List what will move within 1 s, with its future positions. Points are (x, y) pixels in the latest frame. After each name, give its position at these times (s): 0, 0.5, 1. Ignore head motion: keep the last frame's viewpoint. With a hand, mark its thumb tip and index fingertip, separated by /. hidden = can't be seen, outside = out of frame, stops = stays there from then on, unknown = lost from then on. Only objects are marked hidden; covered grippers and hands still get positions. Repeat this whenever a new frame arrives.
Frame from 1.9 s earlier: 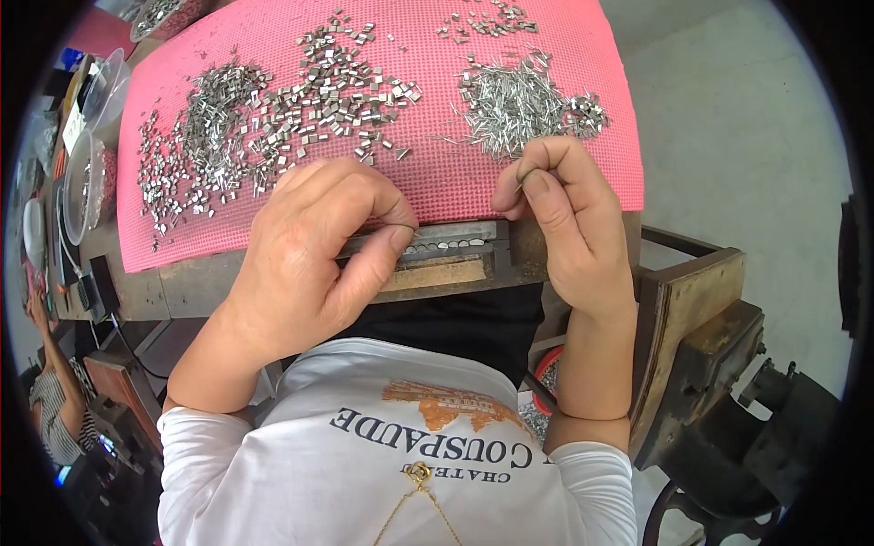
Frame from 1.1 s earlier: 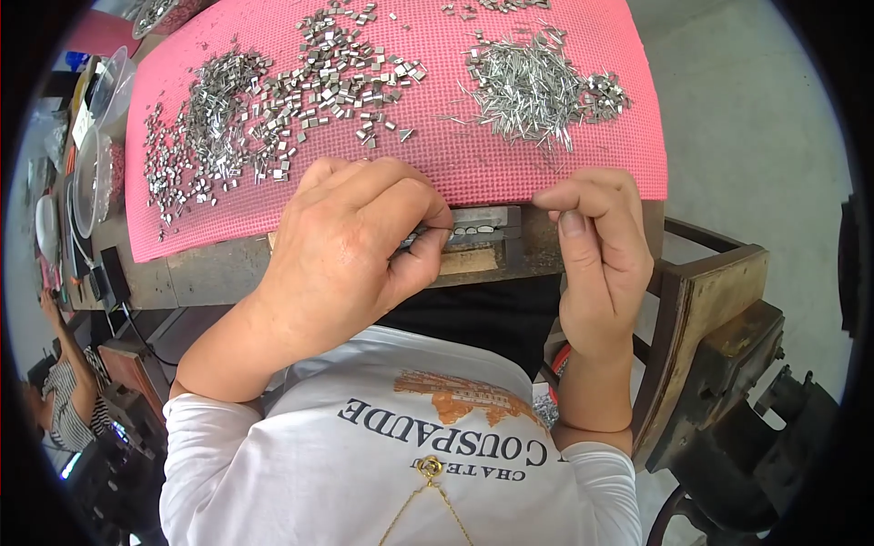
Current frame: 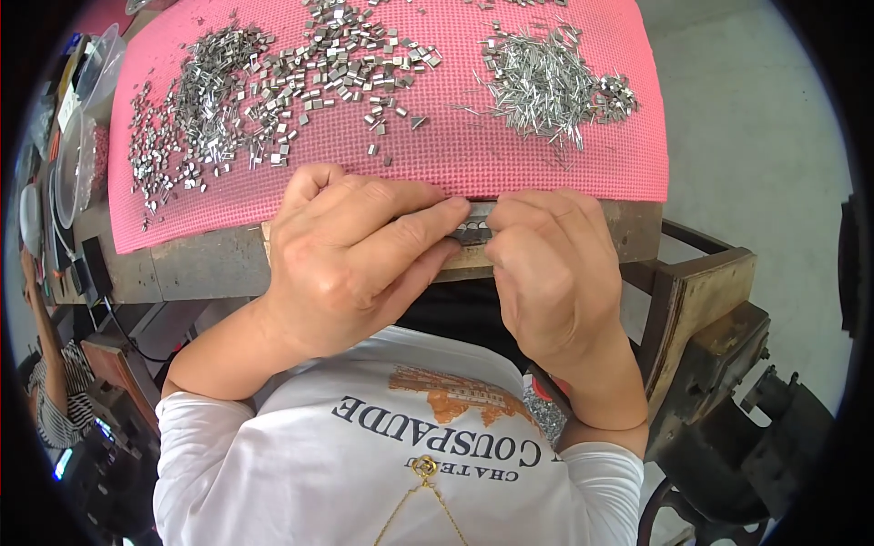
long hinged metal jig: (467, 224) (456, 221) (595, 417)
left hand: (425, 248)/(452, 207) (425, 239)/(482, 178) (585, 415)/(642, 420)
right hand: (473, 246)/(493, 228) (514, 265)/(537, 190) (596, 434)/(562, 378)

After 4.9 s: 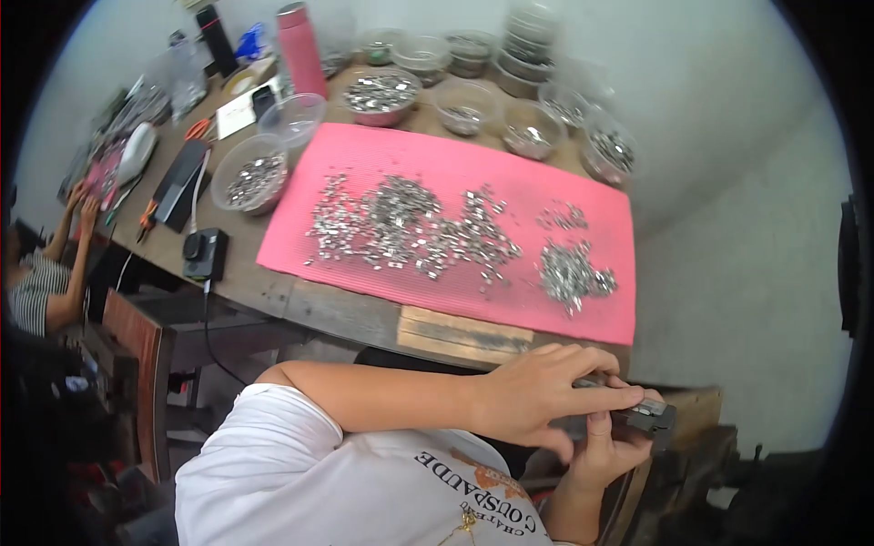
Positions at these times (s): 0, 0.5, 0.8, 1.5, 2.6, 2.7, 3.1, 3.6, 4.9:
long hinged metal jig: (625, 407) (542, 358) (494, 329) (498, 329) (515, 321) (511, 318) (505, 316) (511, 310) (511, 310)
metal watch band strip: hidden hidden hidden hidden (517, 325) (518, 323) (641, 151) hidden hidden
left hand: (575, 450)/(636, 393) (505, 369)/(537, 343) (416, 359)/(410, 331) (440, 319)/(456, 304) (475, 315)/(506, 298) (471, 311)/(499, 293) (467, 320)/(483, 294) (452, 312)/(466, 271) (517, 212)/(513, 204)
right hand: (588, 409)/(636, 386) (598, 360)/(572, 351) (573, 345)/(567, 345) (563, 344)/(576, 338) (538, 336)/(545, 325) (544, 333)/(547, 322) (652, 168)/(657, 167) (601, 221)/(601, 213) (588, 221)/(591, 219)

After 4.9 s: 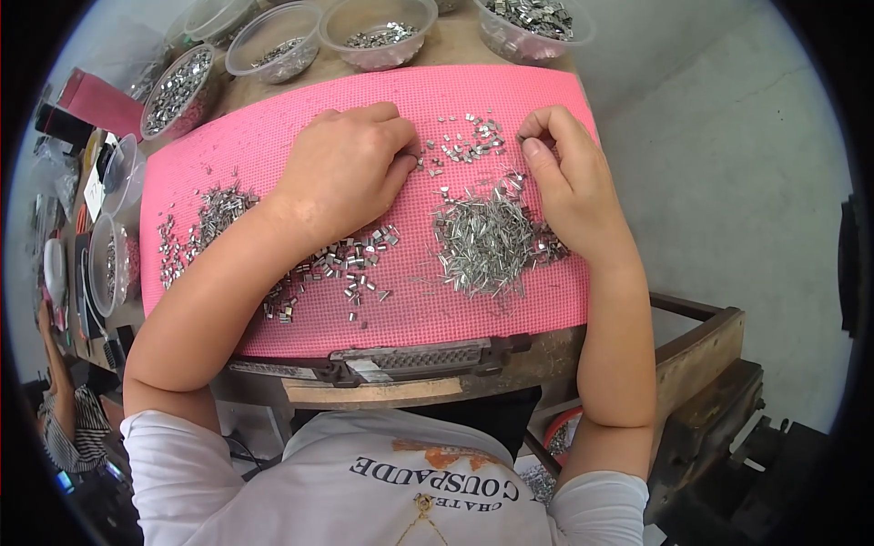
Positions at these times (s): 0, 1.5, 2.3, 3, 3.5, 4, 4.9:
left hand: (408, 165)/(401, 153) (430, 357)/(449, 329) (422, 159)/(409, 153) (428, 361)/(434, 354) (446, 372)/(451, 349) (439, 377)/(450, 352) (234, 337)/(233, 327)
right hand: (527, 145)/(531, 140) (492, 358)/(490, 343) (452, 174)/(456, 170) (463, 354)/(466, 341) (482, 348)/(480, 342) (504, 344)/(501, 335) (245, 303)/(230, 304)

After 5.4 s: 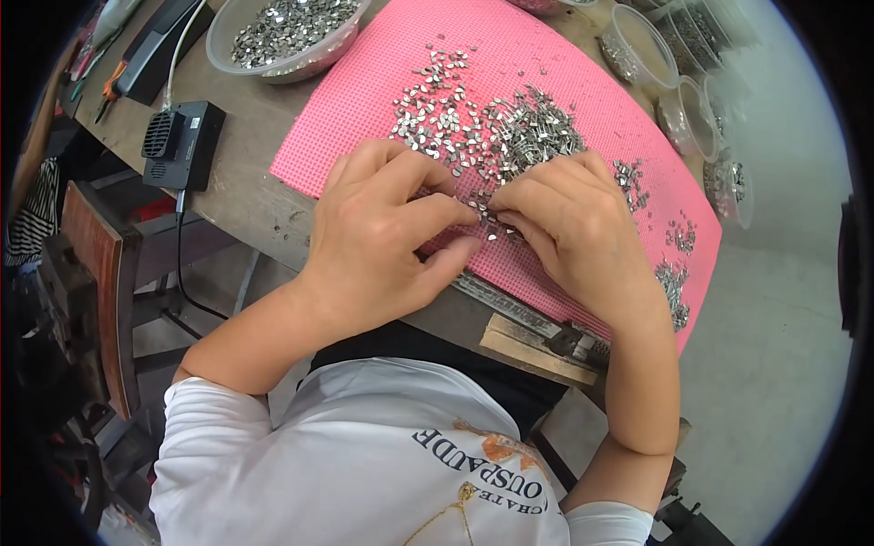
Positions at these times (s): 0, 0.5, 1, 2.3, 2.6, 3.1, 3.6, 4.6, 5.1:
left hand: (449, 236)/(461, 218) (413, 238)/(428, 225) (408, 240)/(411, 225) (545, 340)/(572, 336) (545, 337)/(574, 332) (550, 331)/(578, 331) (555, 342)/(589, 335) (418, 201)/(442, 186) (438, 184)/(445, 175)
right hand: (511, 216)/(508, 206) (506, 231)/(490, 218) (488, 235)/(497, 232) (575, 348)/(588, 347) (575, 345)/(587, 341) (576, 351)/(590, 344) (586, 346)/(601, 342) (529, 293)/(539, 281) (538, 291)/(542, 279)

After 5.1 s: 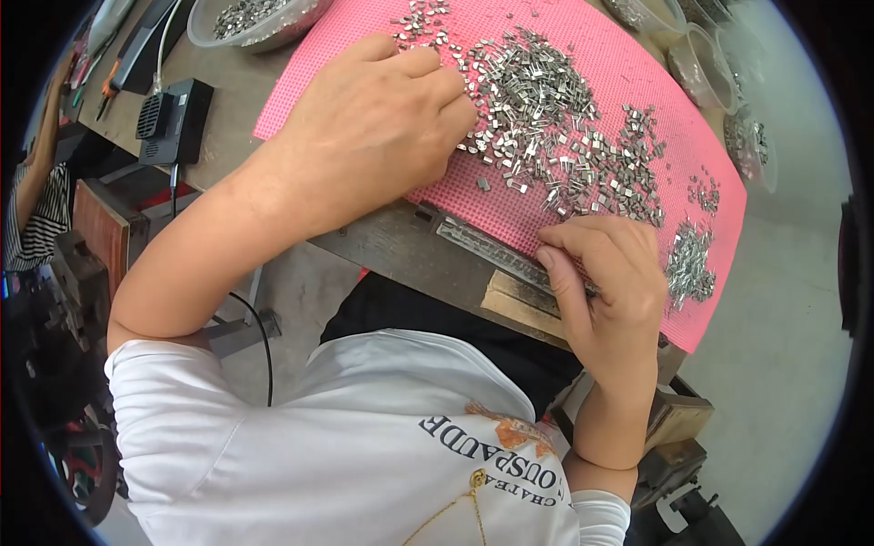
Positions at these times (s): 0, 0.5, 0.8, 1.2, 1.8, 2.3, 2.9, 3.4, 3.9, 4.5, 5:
left hand: (431, 136)/(437, 125) (396, 179)/(409, 165) (385, 185)/(403, 167) (383, 185)/(388, 168) (382, 180)/(381, 164) (394, 186)/(405, 172) (569, 309)/(593, 307) (583, 319)/(601, 311) (572, 317)/(605, 314) (569, 317)/(610, 302) (568, 320)/(619, 303)
right hand: (548, 252)/(551, 238) (510, 195)/(508, 184) (477, 164)/(471, 149) (458, 146)/(462, 139) (442, 143)/(450, 146) (605, 189)/(600, 182) (614, 329)/(627, 326) (596, 319)/(616, 316) (599, 333)/(618, 316) (607, 329)/(628, 326) (601, 338)/(616, 327)

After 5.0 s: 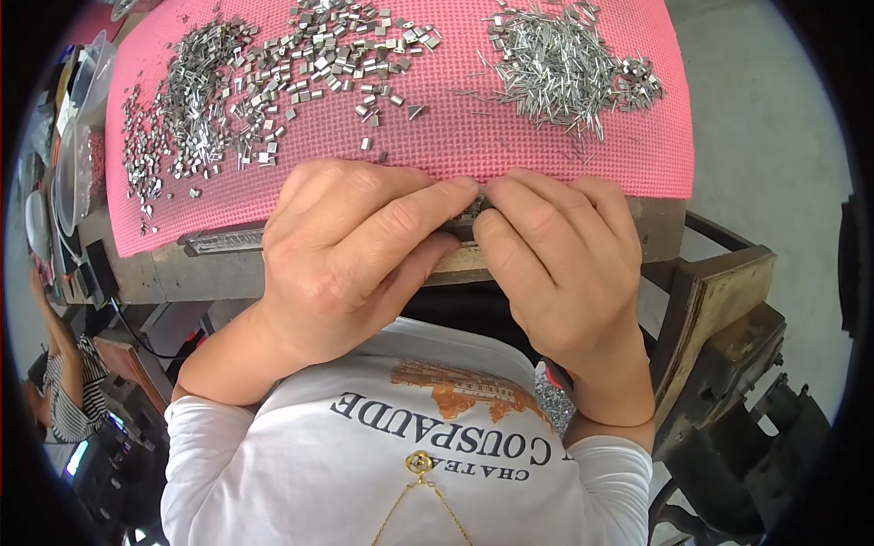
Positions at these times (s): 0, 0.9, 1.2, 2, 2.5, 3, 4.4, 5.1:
long hinged metal jig: (464, 221) (439, 232) (439, 229) (389, 227) stops
left hand: (427, 242)/(456, 187) (327, 272)/(337, 249) (330, 269)/(339, 247) (298, 185)/(285, 151) (324, 117)/(312, 100) (317, 115)/(312, 104) (297, 166)/(299, 121) (306, 140)/(303, 118)
right hand: (490, 245)/(495, 220) (538, 252)/(553, 223) (537, 248)/(554, 219) (501, 208)/(461, 155) (494, 162)/(459, 140) (492, 162)/(476, 136) (434, 102)/(428, 89) (472, 137)/(473, 119)

